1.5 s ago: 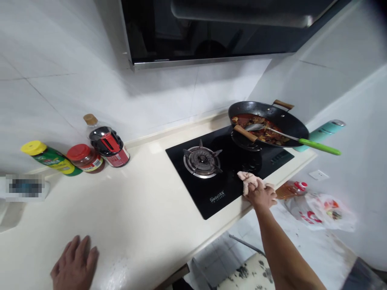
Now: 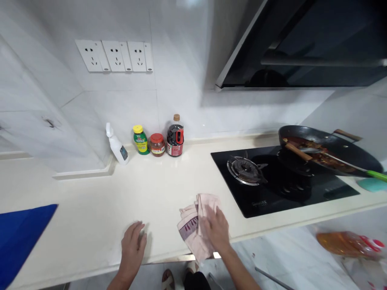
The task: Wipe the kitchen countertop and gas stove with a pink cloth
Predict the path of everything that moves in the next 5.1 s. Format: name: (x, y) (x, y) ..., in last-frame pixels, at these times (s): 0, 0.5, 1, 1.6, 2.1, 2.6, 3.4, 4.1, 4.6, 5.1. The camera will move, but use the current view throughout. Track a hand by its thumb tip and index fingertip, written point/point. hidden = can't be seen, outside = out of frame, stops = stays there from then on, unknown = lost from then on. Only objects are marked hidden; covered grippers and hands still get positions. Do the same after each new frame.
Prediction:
pink cloth: (198, 226) (155, 230) (226, 228) (215, 193) (197, 160) (170, 191) (207, 210) (188, 179) (144, 204) (201, 180)
left hand: (143, 235)/(144, 226) (141, 239)/(140, 227) (140, 231)/(138, 222) (142, 233)/(137, 223) (142, 235)/(138, 224) (142, 234)/(138, 224) (143, 233)/(138, 223) (143, 234)/(140, 224) (137, 238)/(131, 224) unknown
right hand: (207, 218)/(211, 207) (147, 259)/(145, 237) (227, 230)/(227, 221) (209, 189)/(214, 180) (192, 159)/(193, 154) (164, 197)/(163, 189) (207, 219)/(203, 210) (182, 179)/(182, 170) (137, 213)/(134, 203) (198, 182)/(196, 177)

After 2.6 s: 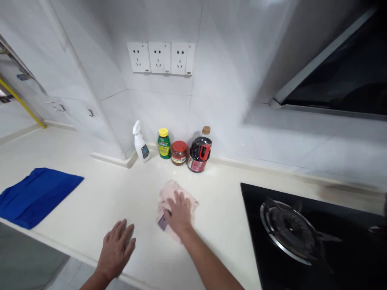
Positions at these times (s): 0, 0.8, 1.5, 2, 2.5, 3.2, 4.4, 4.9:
pink cloth: (175, 208) (210, 254) (200, 202) (144, 209) (215, 211) (165, 263) (253, 248) (251, 274)
left hand: (132, 240)/(133, 227) (132, 239)/(133, 226) (133, 241)/(134, 228) (126, 242)/(125, 225) unknown
right hand: (166, 212)/(169, 202) (207, 266)/(205, 251) (193, 199)/(197, 189) (135, 216)/(137, 204) (210, 212)/(212, 204) (162, 279)/(160, 261) (250, 250)/(248, 238) (241, 275)/(240, 264)

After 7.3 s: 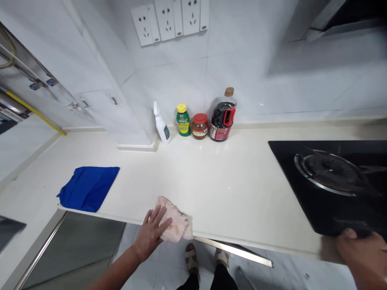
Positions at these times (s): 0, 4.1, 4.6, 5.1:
pink cloth: (173, 222) (187, 151) (216, 180) (149, 199)
left hand: (161, 236)/(171, 221) (195, 152)/(195, 148) (223, 189)/(227, 181) (151, 200)/(154, 191)

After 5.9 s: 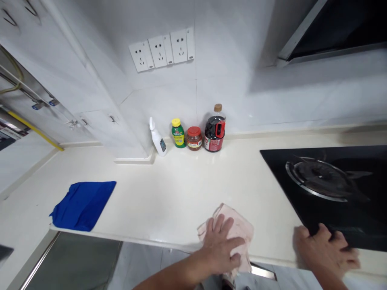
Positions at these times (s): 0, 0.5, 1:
pink cloth: (229, 235) (165, 233) (209, 237)
left hand: (239, 258)/(243, 240) (168, 249)/(164, 222) unknown
right hand: (305, 228)/(324, 225) (257, 225)/(260, 214) (197, 245)/(197, 226)

